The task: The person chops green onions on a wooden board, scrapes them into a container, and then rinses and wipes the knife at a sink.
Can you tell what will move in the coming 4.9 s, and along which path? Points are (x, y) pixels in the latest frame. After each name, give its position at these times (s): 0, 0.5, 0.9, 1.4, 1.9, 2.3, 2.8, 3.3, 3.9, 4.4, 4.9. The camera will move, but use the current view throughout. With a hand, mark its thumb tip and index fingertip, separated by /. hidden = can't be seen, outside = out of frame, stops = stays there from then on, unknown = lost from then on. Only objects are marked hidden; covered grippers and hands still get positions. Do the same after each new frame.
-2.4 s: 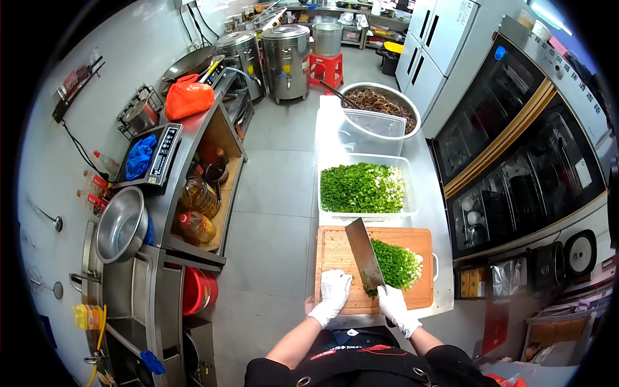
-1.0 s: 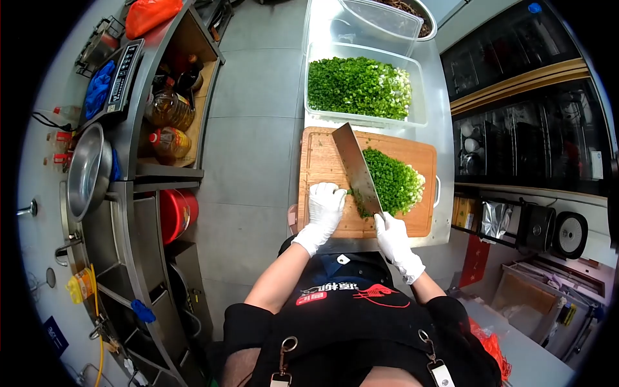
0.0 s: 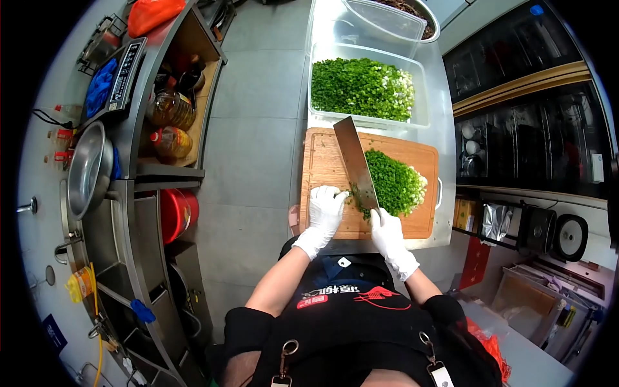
steel cleaver with wooden handle: (357, 167) (353, 165) (359, 172) (349, 169) (351, 178) (357, 170) (346, 174) (345, 180) (361, 171) (349, 165) (351, 175)
right hand: (372, 212)/(372, 216) (367, 207)/(369, 212) (374, 214)/(374, 218) (365, 212)/(369, 216) (367, 219)/(369, 221) (373, 215)/(373, 218) (360, 217)/(363, 222) (363, 220)/(365, 223) (377, 213)/(376, 216) (364, 207)/(366, 212) (367, 216)/(369, 219)

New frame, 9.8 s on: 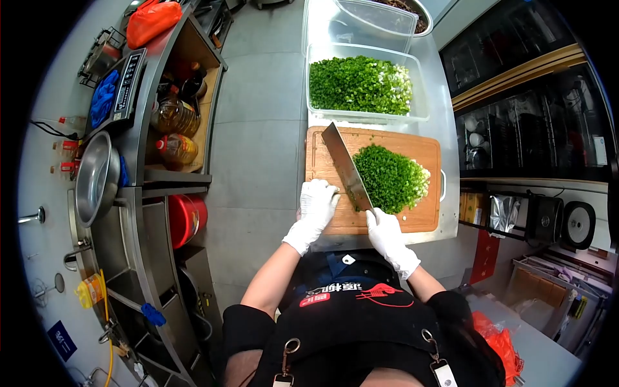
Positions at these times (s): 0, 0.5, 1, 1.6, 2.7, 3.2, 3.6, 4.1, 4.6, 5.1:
steel cleaver with wooden handle: (348, 170) (349, 168) (372, 158) (437, 155) (415, 58) (418, 61) (417, 57) (402, 63) (384, 86) (409, 97)
left hand: (338, 196)/(336, 192) (339, 196)/(336, 195) (341, 186)/(346, 180) (375, 118)/(377, 111) (418, 66)/(408, 47) (399, 56)/(396, 41) (399, 102)/(424, 84) (393, 71)/(416, 61) (414, 114)/(432, 103) (399, 74)/(407, 61)
right hand: (368, 212)/(368, 214) (366, 211)/(367, 213) (385, 206)/(382, 207) (434, 201)/(425, 210) (420, 94)/(412, 110) (428, 95)/(420, 113) (434, 84)/(418, 103) (429, 108)/(434, 110) (434, 116)/(434, 118) (442, 121)/(443, 123)

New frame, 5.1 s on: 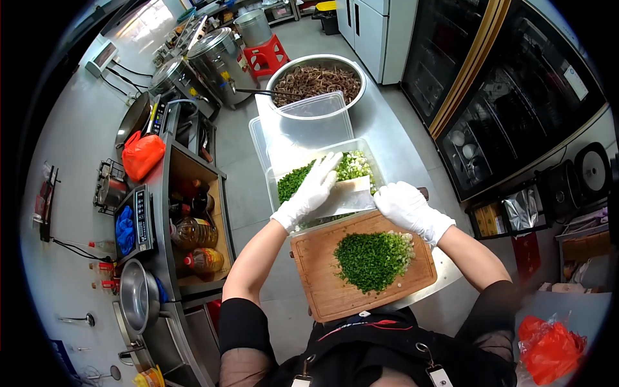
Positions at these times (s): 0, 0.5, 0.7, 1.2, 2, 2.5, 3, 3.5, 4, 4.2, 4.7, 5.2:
steel cleaver with wooden handle: (346, 197) (354, 200) (388, 208) (439, 241) (406, 261) (417, 259) (373, 212) (327, 180) (366, 192) (411, 230) (410, 267) (382, 271)
left hand: (334, 175)/(338, 156) (330, 186)/(333, 177) (305, 180)/(310, 166) (389, 288)/(382, 260) (418, 260)/(413, 235) (423, 253)/(420, 232) (372, 196)/(362, 175) (300, 183)/(291, 176) (312, 193)/(311, 185) (352, 257)/(334, 235) (386, 287)/(366, 255) (387, 279)/(378, 254)
right hand: (383, 204)/(386, 204) (401, 205)/(403, 205) (432, 232)/(435, 230) (453, 270)/(449, 279) (418, 289)/(415, 299) (428, 290)/(423, 300) (394, 242)/(393, 255) (352, 205)/(355, 218) (390, 225)/(388, 238) (424, 264)/(419, 275) (415, 298)/(409, 307) (383, 304)/(377, 311)

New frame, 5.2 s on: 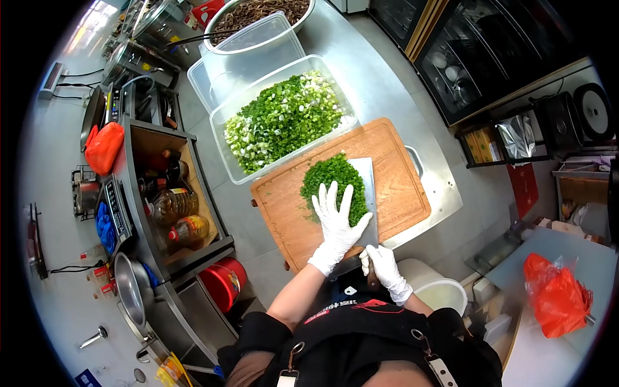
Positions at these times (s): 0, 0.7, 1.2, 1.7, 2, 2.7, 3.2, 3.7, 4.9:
steel cleaver with wooden handle: (362, 207) (388, 206) (295, 131) (269, 126) (268, 130) (294, 110) (314, 117) (390, 184) (335, 210)
pile of chopped green onions: (335, 190) (365, 185) (276, 117) (244, 110) (264, 122) stops
left hand: (368, 217)/(350, 187) (392, 215)/(386, 188) (300, 131)/(277, 105) (275, 131)/(279, 116) (276, 116)/(282, 101) (276, 110)/(276, 92) (255, 118)/(249, 100) (301, 189)/(302, 175) (332, 197)/(319, 180)
right hand: (368, 247)/(363, 257) (392, 249)/(387, 262) (310, 176)/(307, 194) (271, 152)/(268, 163) (279, 164)/(275, 172) (299, 155)/(296, 163) (340, 169)/(338, 178) (407, 228)/(403, 235) (354, 252)/(351, 260)

